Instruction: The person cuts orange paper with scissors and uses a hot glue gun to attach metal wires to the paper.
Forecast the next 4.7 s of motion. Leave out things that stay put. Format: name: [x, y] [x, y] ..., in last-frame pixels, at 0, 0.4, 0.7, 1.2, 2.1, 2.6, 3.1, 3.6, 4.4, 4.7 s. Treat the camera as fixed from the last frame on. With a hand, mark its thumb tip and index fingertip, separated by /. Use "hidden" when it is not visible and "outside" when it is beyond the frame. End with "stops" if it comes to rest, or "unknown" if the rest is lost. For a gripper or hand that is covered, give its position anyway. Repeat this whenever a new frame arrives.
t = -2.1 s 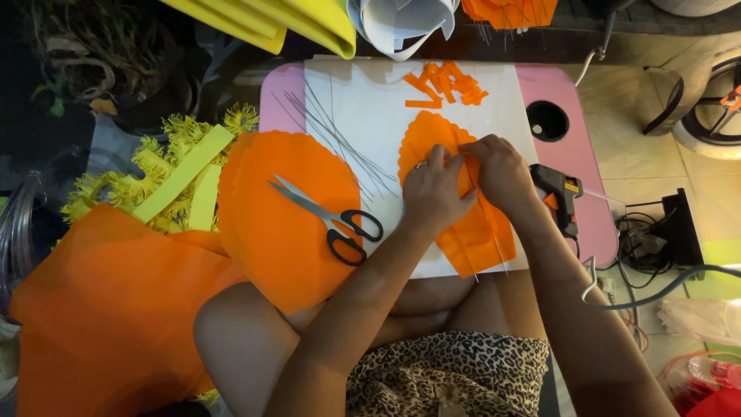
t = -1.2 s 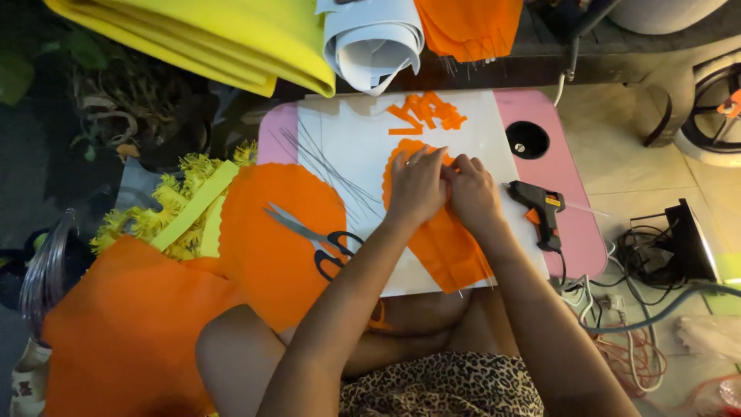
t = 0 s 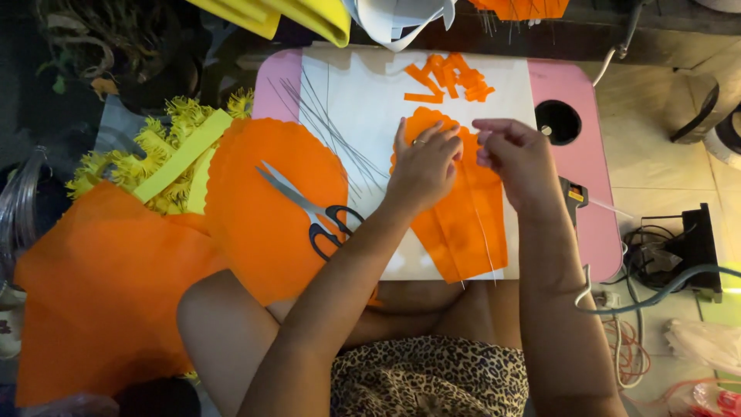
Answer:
black hot glue gun: [572, 196] [572, 196] [572, 196] [558, 196] [513, 147] [505, 143] [505, 144] [518, 153] [501, 144] [500, 141]
long narrow orange paper strip: [482, 151] [484, 142] [435, 72] [400, 87] stops
left hand: [451, 163]/[454, 163] [451, 162]/[459, 153] [447, 164]/[459, 131] [462, 173]/[458, 131] [464, 177]/[461, 129] [465, 176]/[460, 129] [466, 176]/[460, 130] [464, 176]/[456, 128] stops
right hand: [488, 140]/[478, 125] [480, 108]/[469, 102] [524, 136]/[528, 104] [555, 215]/[582, 208] [515, 168]/[532, 159] [507, 166]/[525, 154] [511, 168]/[529, 155] [509, 171]/[533, 165] [490, 154]/[525, 130] [490, 155]/[527, 130]

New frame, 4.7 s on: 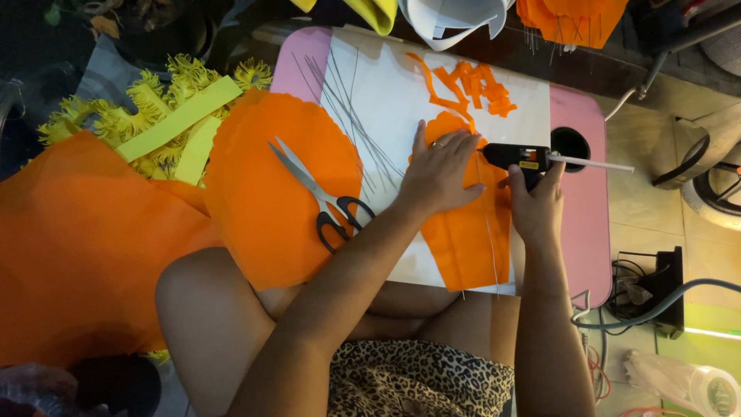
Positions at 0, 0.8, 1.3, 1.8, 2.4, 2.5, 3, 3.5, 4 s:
black hot glue gun: [521, 159] [523, 167] [524, 170] [526, 177] [527, 181] stops
right hand: [509, 170]/[548, 152] [510, 175]/[549, 156] [513, 179]/[555, 157] [514, 184]/[553, 164] [514, 190]/[552, 172] [517, 193]/[554, 174] [520, 198]/[554, 180] [520, 198]/[552, 181] [518, 198]/[548, 183]

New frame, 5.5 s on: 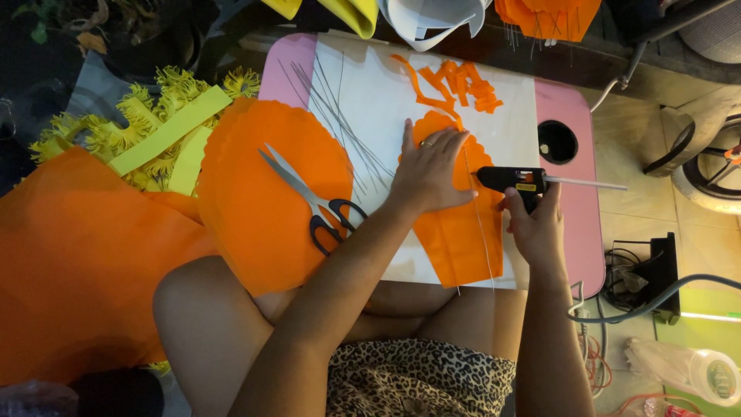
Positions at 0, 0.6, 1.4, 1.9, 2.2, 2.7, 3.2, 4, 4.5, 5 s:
black hot glue gun: [518, 181] [517, 180] [519, 188] [518, 190] [520, 192] [523, 194] [523, 197] [541, 195] [564, 201] [551, 201]
right hand: [510, 193]/[547, 171] [508, 191]/[543, 172] [511, 198]/[539, 180] [512, 202]/[538, 184] [512, 204]/[539, 184] [515, 207]/[540, 188] [515, 210]/[539, 192] [532, 206]/[573, 197] [562, 206]/[596, 218] [555, 200]/[594, 207]

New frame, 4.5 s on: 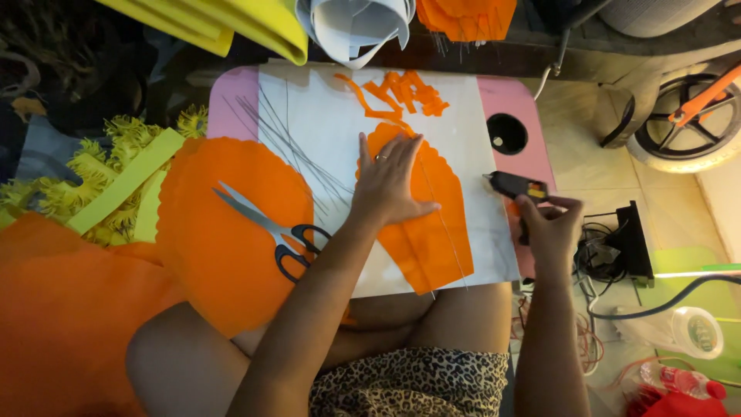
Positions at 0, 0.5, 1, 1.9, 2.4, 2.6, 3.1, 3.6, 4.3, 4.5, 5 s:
long narrow orange paper strip: [364, 103] [364, 103] [368, 109] [429, 175] [429, 177] stops
right hand: [520, 196]/[554, 201] [511, 191]/[548, 192] [421, 146]/[427, 140] [440, 193]/[446, 191] [443, 201]/[445, 194] [444, 202]/[445, 195] [448, 201]/[445, 200] [450, 201]/[445, 197] [442, 166]/[436, 142] [440, 165]/[436, 153] [450, 177]/[432, 162]

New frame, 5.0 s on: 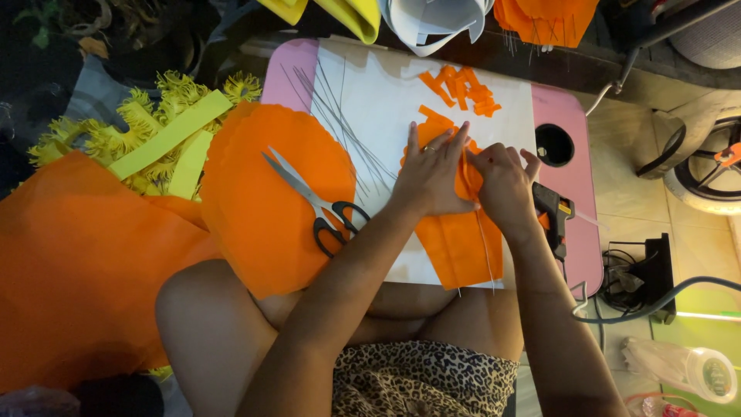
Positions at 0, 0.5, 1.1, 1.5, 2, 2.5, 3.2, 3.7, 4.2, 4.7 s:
long narrow orange paper strip: [469, 180] [473, 193] [472, 198] [469, 198] [464, 195] [470, 216] [472, 211] [475, 214] stops
left hand: [477, 206]/[470, 124] [471, 184]/[470, 125] [454, 172]/[467, 122] [459, 175]/[472, 123] [453, 179]/[474, 165] [465, 198]/[481, 181] [462, 194]/[479, 182] [463, 197]/[474, 183] [473, 208]/[475, 182] [473, 208]/[475, 181]
right hand: [489, 178]/[473, 160] [498, 195]/[475, 174] [497, 217]/[477, 198] [496, 229]/[478, 210] [494, 225]/[482, 210] [511, 233]/[499, 223] [469, 244]/[478, 239] [498, 267]/[503, 270] [510, 269]/[502, 269] [499, 279]/[495, 280]

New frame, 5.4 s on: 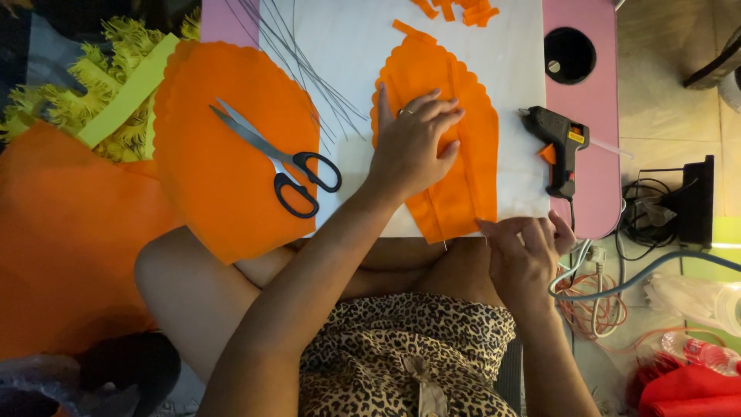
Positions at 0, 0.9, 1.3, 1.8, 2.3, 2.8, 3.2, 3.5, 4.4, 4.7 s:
black hot glue gun: [559, 133] [559, 133] [561, 134] [592, 151] [523, 137] [515, 135] [517, 138] [519, 140] [528, 143] [529, 147]
long narrow orange paper strip: [468, 159] [444, 72] stops
left hand: [456, 144]/[461, 115] [452, 141]/[472, 129] [467, 154]/[466, 112] [469, 163]/[463, 112] [469, 166]/[464, 113] [469, 166]/[462, 113] [469, 165]/[462, 111] [468, 166]/[463, 109] [467, 169]/[464, 109] [471, 172]/[465, 116]
right hand: [491, 224]/[487, 226] [593, 144]/[596, 151] [562, 165]/[573, 174] [563, 165]/[567, 157] [505, 149]/[509, 151] [495, 143]/[493, 172] [495, 150]/[495, 181] [497, 153]/[500, 182] [506, 159]/[508, 172] [514, 163]/[515, 169]

